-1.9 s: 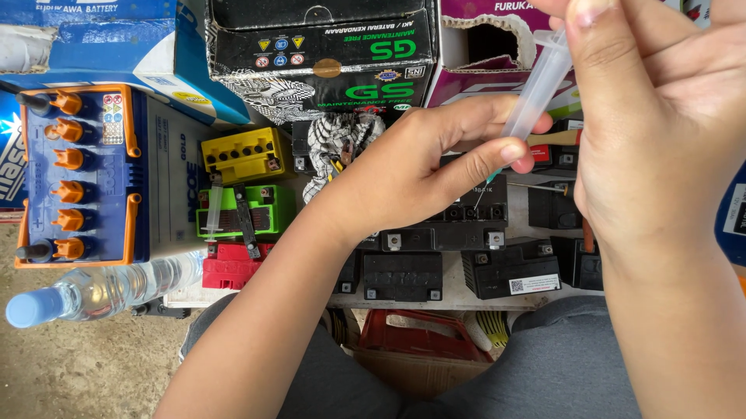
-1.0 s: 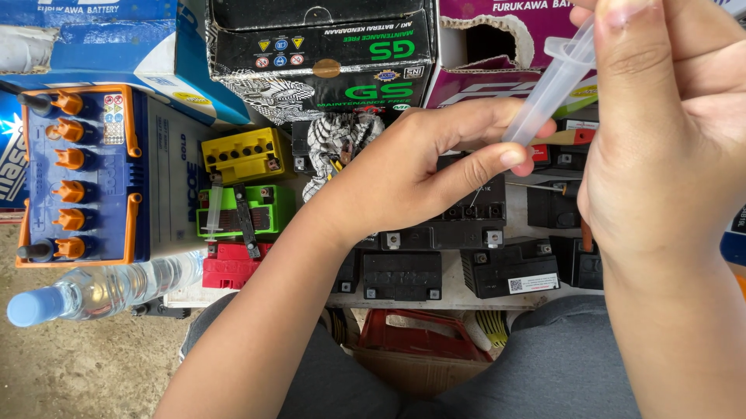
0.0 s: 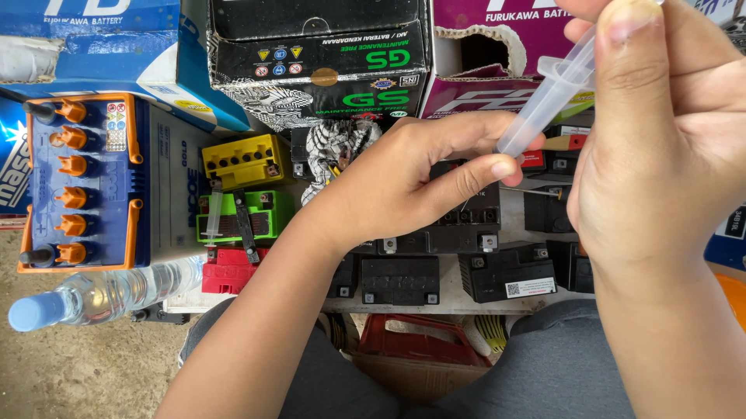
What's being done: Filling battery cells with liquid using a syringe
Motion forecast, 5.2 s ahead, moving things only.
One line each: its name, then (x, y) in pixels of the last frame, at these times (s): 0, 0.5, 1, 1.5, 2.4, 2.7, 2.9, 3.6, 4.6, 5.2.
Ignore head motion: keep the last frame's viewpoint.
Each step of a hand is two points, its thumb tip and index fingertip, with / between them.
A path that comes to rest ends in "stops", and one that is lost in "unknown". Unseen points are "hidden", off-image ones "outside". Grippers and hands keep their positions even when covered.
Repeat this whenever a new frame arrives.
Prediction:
clear plastic syringe with green needle hub: (551, 97) (554, 97) (555, 102) (563, 107) (562, 109) (552, 111) (543, 118) (543, 123) (546, 125) (576, 116)
left hand: (509, 172)/(538, 136) (507, 172)/(537, 143) (510, 178)/(540, 147) (520, 182)/(552, 154) (516, 182)/(550, 150) (509, 180)/(542, 154) (505, 187)/(536, 159) (501, 190)/(530, 158) (502, 193)/(530, 164) (519, 186)/(553, 150)
right hand: (633, 12)/(578, 1) (638, 9)/(577, 10) (625, 16)/(581, 14) (641, 22)/(586, 14) (660, 29)/(596, 14) (636, 28)/(576, 21) (612, 43)/(570, 32) (621, 34)/(570, 28) (632, 32)/(577, 21) (714, 27)/(672, 32)

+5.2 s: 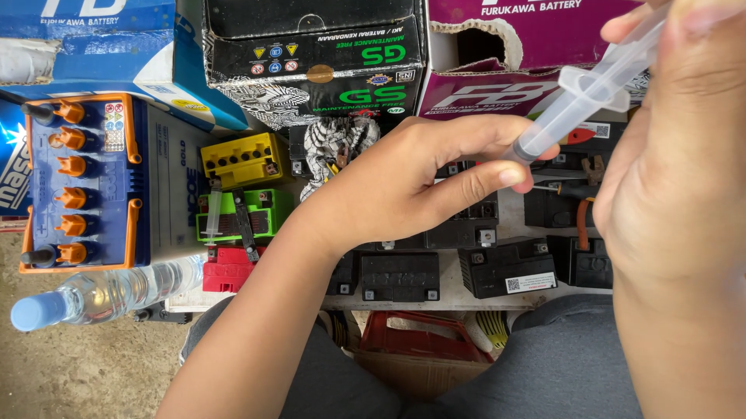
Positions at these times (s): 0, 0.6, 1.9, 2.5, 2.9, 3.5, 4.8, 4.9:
clear plastic syringe with green needle hub: (571, 107) (565, 109) (541, 144) (548, 119) (643, 99) (649, 116) (605, 145) (601, 149)
left hand: (515, 178)/(548, 143) (508, 179)/(542, 147) (492, 198)/(529, 163) (505, 189)/(538, 157) (471, 144)/(502, 112) (437, 106)/(467, 114) (445, 115)/(466, 119) (446, 115)/(466, 119)
right hand: (708, 14)/(667, 20) (697, 16)/(664, 32) (584, 97)/(587, 33) (572, 110)/(594, 22) (612, 102)/(594, 57) (632, 105)/(603, 102) (594, 126)/(587, 135) (592, 128)/(669, 58)

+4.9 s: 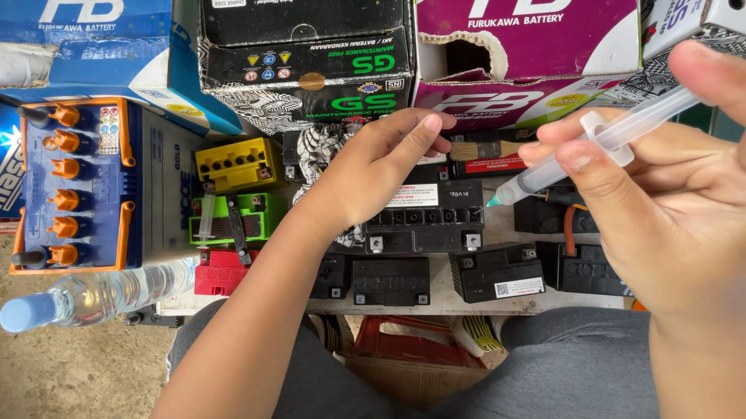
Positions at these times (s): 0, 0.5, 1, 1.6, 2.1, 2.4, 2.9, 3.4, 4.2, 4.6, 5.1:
clear plastic syringe with green needle hub: (579, 155) (563, 165) (552, 171) (546, 178) (647, 198) outside outside outside (729, 354) (732, 354) (716, 343)
left hand: (433, 121)/(455, 126) (433, 122)/(455, 125) (430, 121)/(454, 126) (431, 123)/(454, 125) (433, 130)/(449, 124) (456, 148)/(468, 131) (731, 417)/outside outside (683, 375)/(686, 362) (686, 372)/(687, 363) (688, 361)/(685, 351)
right hand: (571, 134)/(640, 70) (558, 154)/(639, 90) (548, 160)/(627, 113) (562, 150)/(603, 128) (702, 194)/outside outside outside outside (684, 370)/outside (690, 360)/(713, 345) (687, 352)/(700, 345)

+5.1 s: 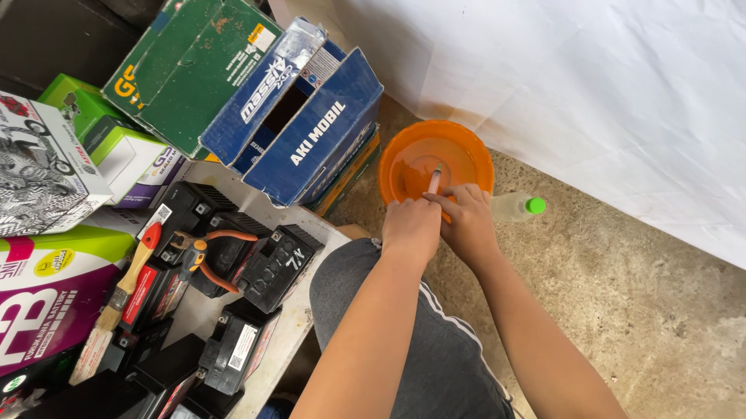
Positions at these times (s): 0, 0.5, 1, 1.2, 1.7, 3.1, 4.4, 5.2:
clear plastic syringe with green needle hub: (434, 186) (430, 187) (430, 186) (429, 186) (430, 186) (427, 193) (428, 196) (436, 203)
left hand: (426, 223)/(430, 210) (422, 222)/(426, 219) (419, 221)/(425, 211) (417, 223)/(424, 214) (417, 225)/(424, 223) (419, 240)/(417, 255) (414, 249)/(411, 259) (417, 244)/(426, 212)

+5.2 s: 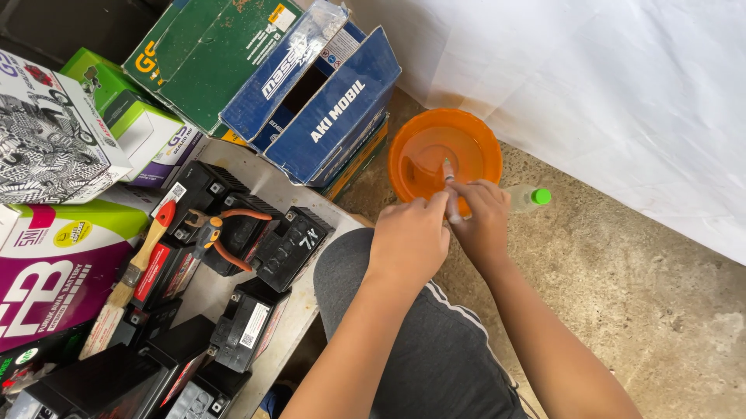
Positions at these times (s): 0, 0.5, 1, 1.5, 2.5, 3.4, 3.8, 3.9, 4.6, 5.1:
clear plastic syringe with green needle hub: (450, 186) (474, 194) (395, 216) (209, 285) outside outside outside outside outside outside
left hand: (432, 225)/(441, 194) (424, 210)/(425, 172) (330, 230)/(338, 214) (196, 344)/(203, 330) outside outside outside outside outside outside
right hand: (452, 193)/(449, 185) (456, 196)/(461, 183) (391, 220)/(397, 200) (212, 299)/(222, 196) outside outside outside outside outside outside

